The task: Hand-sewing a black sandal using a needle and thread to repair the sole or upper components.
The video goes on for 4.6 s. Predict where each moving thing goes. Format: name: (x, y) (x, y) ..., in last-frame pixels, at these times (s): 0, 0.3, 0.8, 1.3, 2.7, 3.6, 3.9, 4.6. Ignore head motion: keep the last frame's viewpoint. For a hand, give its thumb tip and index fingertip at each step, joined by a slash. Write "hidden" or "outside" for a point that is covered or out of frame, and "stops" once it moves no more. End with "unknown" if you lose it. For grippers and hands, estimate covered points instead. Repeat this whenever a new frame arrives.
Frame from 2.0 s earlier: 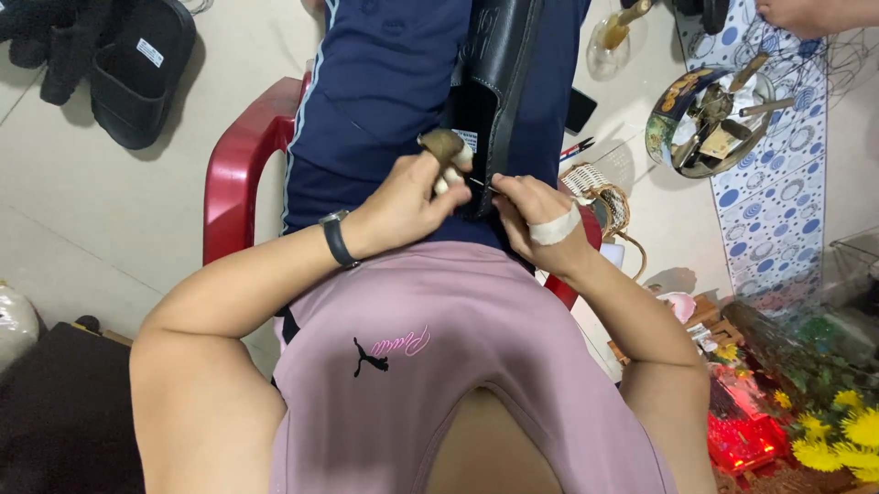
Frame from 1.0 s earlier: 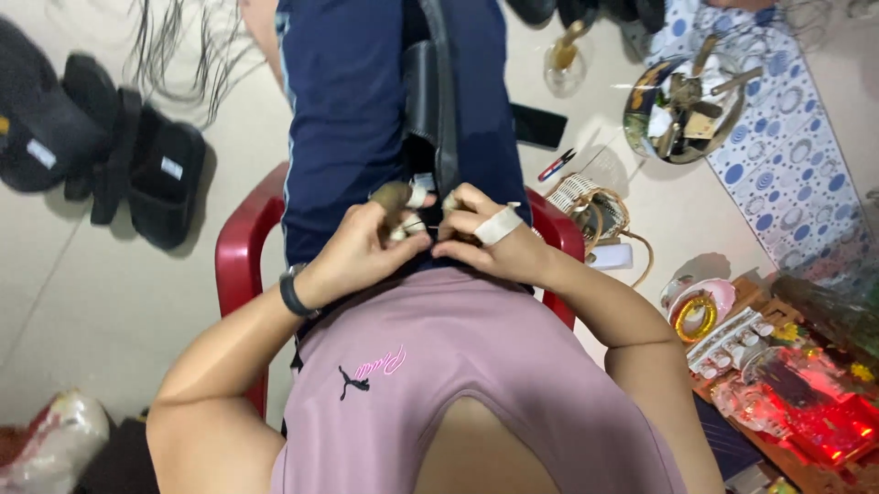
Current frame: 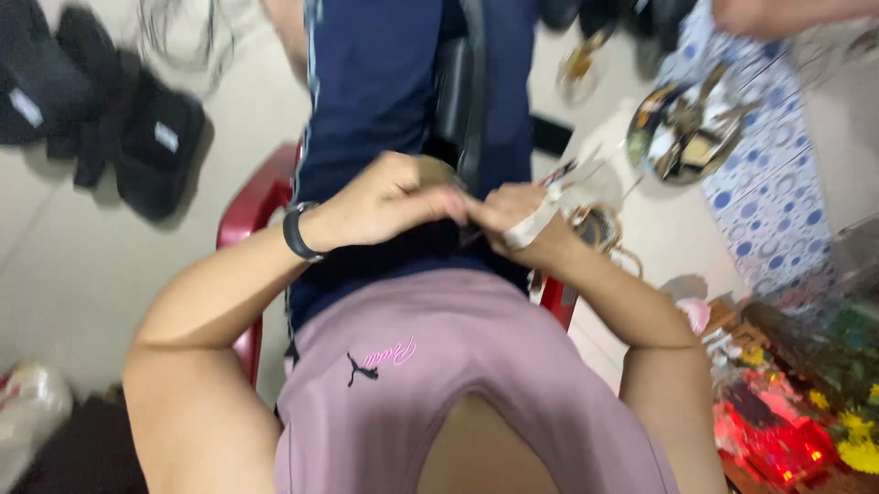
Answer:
wooden-handled sewing awl: (614, 180) (587, 177) (545, 173) (499, 160) stops
black sewing thread strand: (464, 213) (461, 177) (357, 111) (352, 98) stops
left hand: (460, 201)/(463, 217) (463, 163)/(463, 163) (290, 19)/(287, 8) stops
right hand: (483, 214)/(458, 198) (474, 211)/(454, 189) (540, 139)/(559, 103) (481, 133)/(479, 102) stops

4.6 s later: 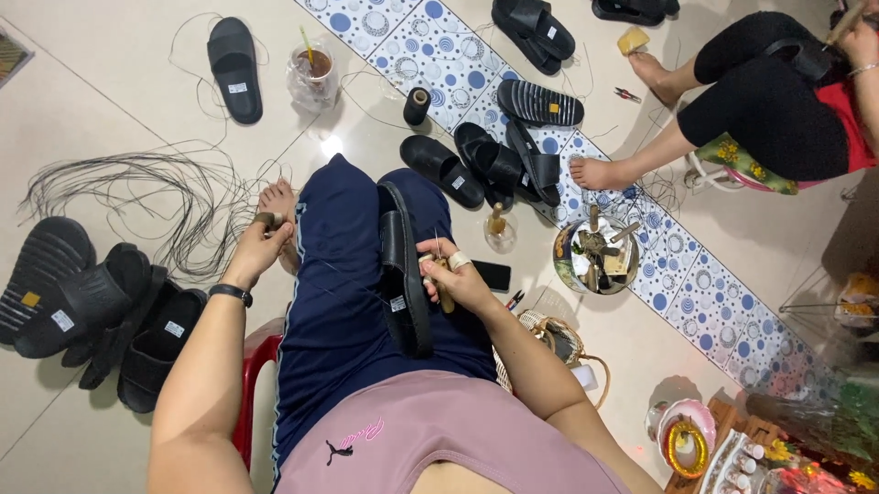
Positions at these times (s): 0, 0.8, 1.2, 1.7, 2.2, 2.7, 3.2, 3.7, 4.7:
left hand: (286, 224)/(282, 221) (291, 225)/(280, 220) (292, 225)/(280, 219) (288, 224)/(273, 211) (424, 313)/(414, 267) (425, 346)/(415, 325) (413, 329)/(401, 329) stops

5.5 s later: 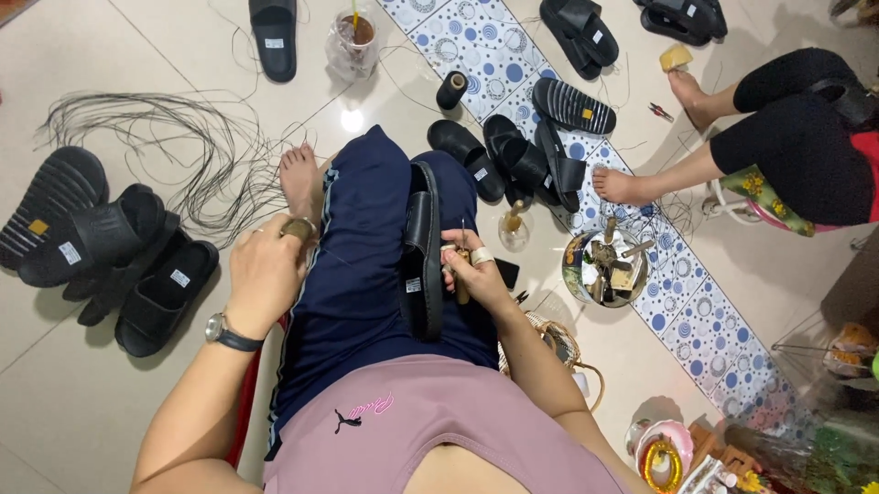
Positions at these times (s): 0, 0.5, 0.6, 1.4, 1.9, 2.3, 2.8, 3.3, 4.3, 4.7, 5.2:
left hand: (313, 244)/(306, 236) (421, 311)/(420, 278) (425, 315)/(426, 288) (431, 310)/(427, 285) (430, 309)/(427, 287) (431, 309)/(428, 286) (430, 309)/(428, 286) (431, 308)/(428, 281) (434, 314)/(426, 298) stops

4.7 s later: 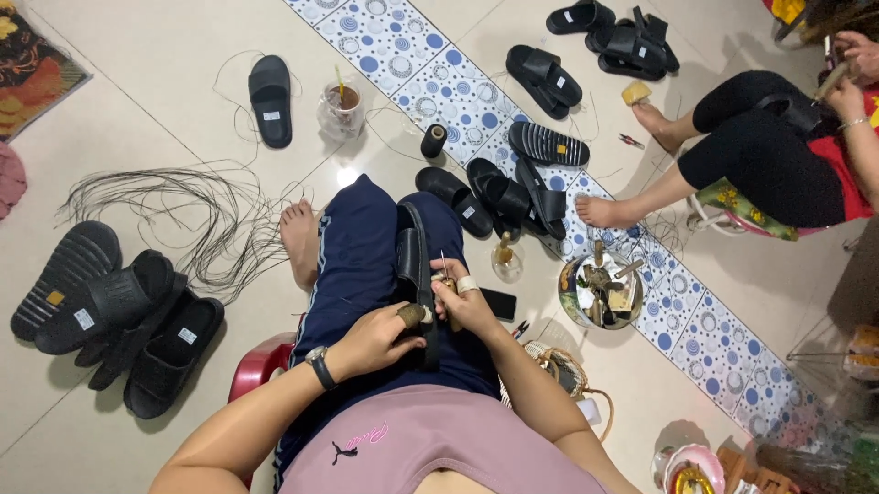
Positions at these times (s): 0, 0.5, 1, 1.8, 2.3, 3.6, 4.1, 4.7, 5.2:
wooden-handled sewing awl: (450, 296) (450, 296) (457, 288) (460, 276) (457, 268) (466, 328) (457, 337) (449, 364) (466, 371)
left hand: (426, 341)/(418, 328) (425, 340)/(419, 326) (425, 337)/(418, 328) (420, 339)/(422, 290) (418, 339)/(421, 295) (413, 348)/(398, 349) (375, 365)/(371, 341) (431, 369)/(419, 295) (444, 368)/(431, 300)
right hand: (436, 282)/(432, 264) (435, 282)/(432, 264) (450, 268)/(448, 250) (448, 258)/(444, 240) (447, 251)/(446, 235) (466, 321)/(455, 309) (458, 328)/(446, 317) (450, 348)/(442, 331) (461, 351)/(449, 345)

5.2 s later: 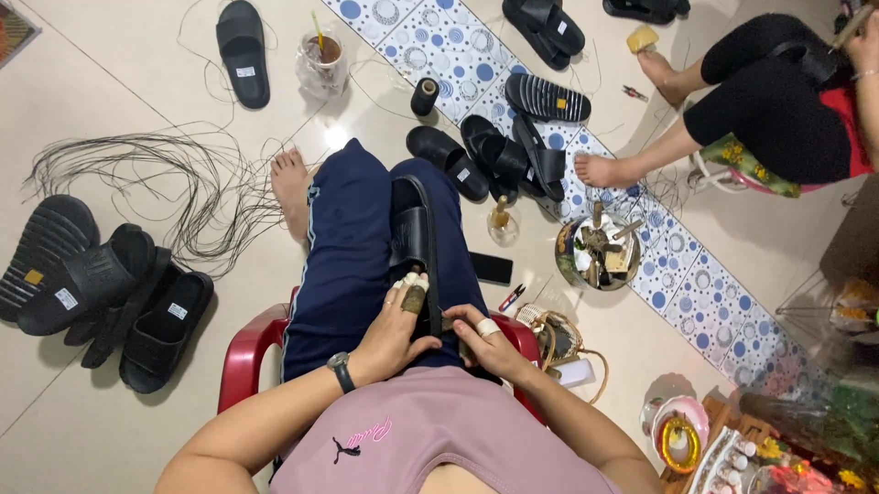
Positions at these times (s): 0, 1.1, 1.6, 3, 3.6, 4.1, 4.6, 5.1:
wooden-handled sewing awl: (464, 343) (468, 319) (449, 317) (470, 316) (441, 330) (460, 307) stops
left hand: (442, 343)/(427, 274) (434, 327)/(419, 288) (435, 323)/(418, 293) (426, 319)/(413, 296) (426, 356)/(412, 293) (402, 317)/(383, 300) (388, 320)/(384, 291) (372, 238)/(377, 250)
right hand: (459, 324)/(446, 318) (466, 324)/(439, 311) (450, 323)/(435, 310) (456, 330)/(446, 311) (427, 336)/(418, 337) (458, 289)/(462, 286) (444, 315)/(438, 284) (435, 299)/(413, 289)

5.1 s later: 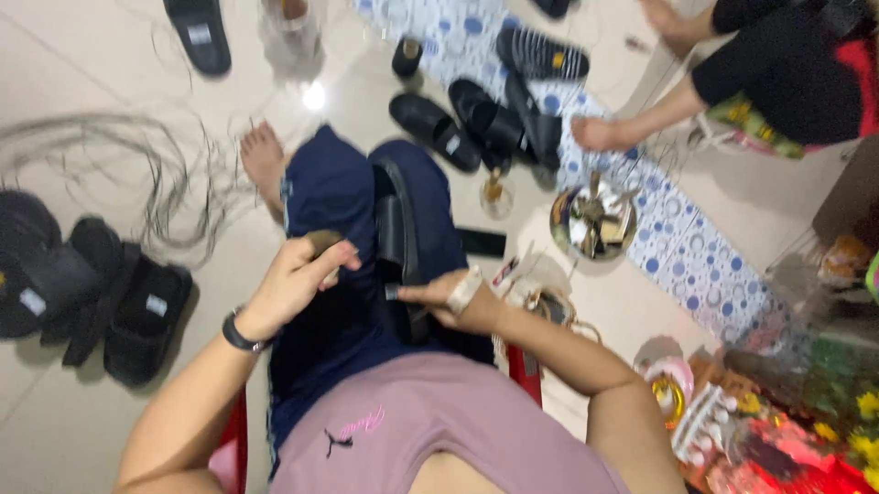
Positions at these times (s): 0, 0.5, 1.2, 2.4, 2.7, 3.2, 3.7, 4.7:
black slide sandal: (398, 247) (398, 247) (401, 238) (403, 247) (394, 245) (373, 252) (352, 256) (376, 240)
wooden-handled sewing awl: (447, 308) (445, 309) (432, 306) (459, 309) (448, 318) (429, 333) (409, 328) (405, 329)
black sewing thread strand: hidden (324, 303) hidden (429, 306) (469, 337) hidden hidden hidden
left hand: (352, 245)/(359, 255) (182, 260)/(161, 253) (421, 315)/(398, 296) (432, 327)/(415, 298) (425, 333)/(415, 326) (377, 333)/(347, 279) (384, 351)/(354, 286) (375, 346)/(369, 297)
right hand: (425, 301)/(400, 293) (445, 313)/(430, 304) (441, 313)/(422, 299) (456, 315)/(436, 289) (680, 330)/(663, 323) (427, 323)/(410, 307) (408, 339)/(386, 319) (410, 329)/(381, 311)

